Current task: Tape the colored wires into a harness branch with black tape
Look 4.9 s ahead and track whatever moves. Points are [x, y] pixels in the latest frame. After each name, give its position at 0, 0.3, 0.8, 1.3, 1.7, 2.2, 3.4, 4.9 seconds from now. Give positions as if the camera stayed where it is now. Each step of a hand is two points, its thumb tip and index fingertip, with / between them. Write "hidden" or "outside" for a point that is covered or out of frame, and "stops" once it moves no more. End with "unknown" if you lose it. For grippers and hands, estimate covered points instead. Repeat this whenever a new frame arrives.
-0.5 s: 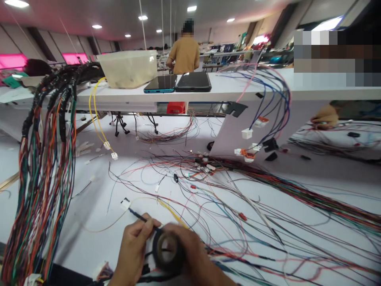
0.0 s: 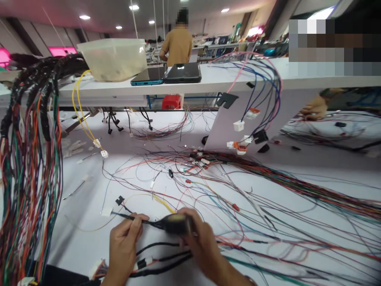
black tape roll: [177, 223] [160, 244] [167, 242] [186, 220] [193, 217] [201, 215] [210, 221] [210, 275]
colored wire harness with black-taped branches: [143, 221] [156, 218] [163, 211] [167, 219] [178, 216] [180, 212] [189, 224] [165, 258]
left hand: [142, 216]/[150, 215] [151, 212]/[158, 210] [153, 206]/[164, 207] [178, 223]/[188, 218] [176, 218]/[186, 219] [180, 216]/[191, 220] [193, 219]/[200, 225] [122, 270]/[120, 257]
right hand: [179, 226]/[171, 217] [176, 245]/[158, 240] [179, 248]/[164, 245] [194, 228]/[188, 210] [203, 219]/[198, 207] [208, 225]/[201, 207] [199, 231]/[191, 225] [194, 249]/[194, 258]

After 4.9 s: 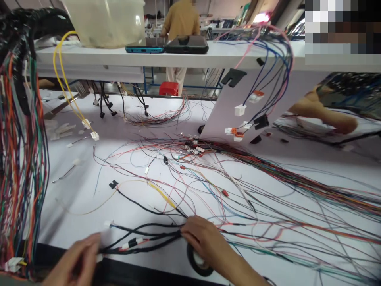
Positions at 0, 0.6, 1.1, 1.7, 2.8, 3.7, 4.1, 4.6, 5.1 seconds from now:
colored wire harness with black-taped branches: [158, 235] [173, 235] [169, 233] [162, 233] stops
black connector with thin wires: [166, 160] [166, 160] [166, 160] [161, 166] [141, 164] [77, 201] [92, 187] [100, 181] [80, 201]
left hand: [115, 247]/[113, 235] [164, 241]/[169, 230] [154, 226]/[163, 223] [159, 179]/[158, 169] [142, 161]/[145, 154] [76, 201]/[75, 196] [92, 185]/[96, 176] [98, 180]/[103, 172] [79, 197]/[87, 190]
right hand: [184, 227]/[183, 235] [182, 210]/[180, 211] [182, 213]/[181, 214] [166, 171]/[167, 174] [194, 184]/[190, 177] [190, 190]/[184, 197] [211, 214]/[215, 224] [215, 216]/[219, 225] [208, 183]/[211, 183]

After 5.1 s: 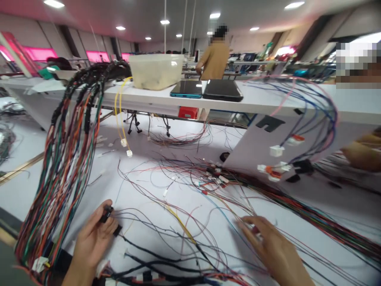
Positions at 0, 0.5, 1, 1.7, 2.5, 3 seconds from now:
black connector with thin wires: [106, 213] [76, 227] outside [92, 206] [104, 198] [107, 199]
left hand: [107, 209]/[114, 203] [69, 224]/[80, 217] [36, 284]/[54, 281] [98, 197]/[103, 200] [98, 191]/[109, 187] [102, 192]/[113, 188]
right hand: [236, 223]/[238, 223] [129, 223]/[127, 235] [86, 253]/[90, 248] [114, 198]/[116, 205] [108, 193]/[114, 202] [109, 193]/[114, 200]

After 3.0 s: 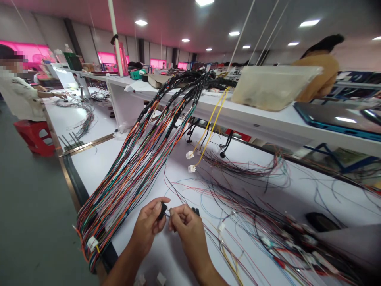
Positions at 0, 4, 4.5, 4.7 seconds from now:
right hand: [170, 208]/[172, 218] outside outside outside

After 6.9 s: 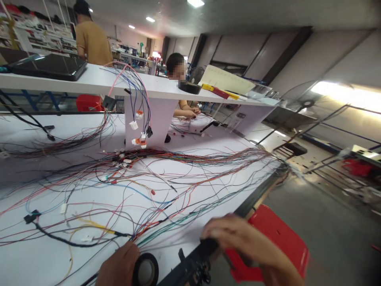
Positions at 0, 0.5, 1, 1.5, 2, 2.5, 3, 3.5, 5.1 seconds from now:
colored wire harness with black-taped branches: [113, 262] [120, 266] [110, 274] stops
left hand: [131, 253]/[136, 262] [98, 275]/[107, 253] outside outside outside outside outside outside unknown
right hand: [215, 224]/[210, 231] [223, 162]/[213, 149] outside outside outside outside outside outside [149, 142]/[144, 146]

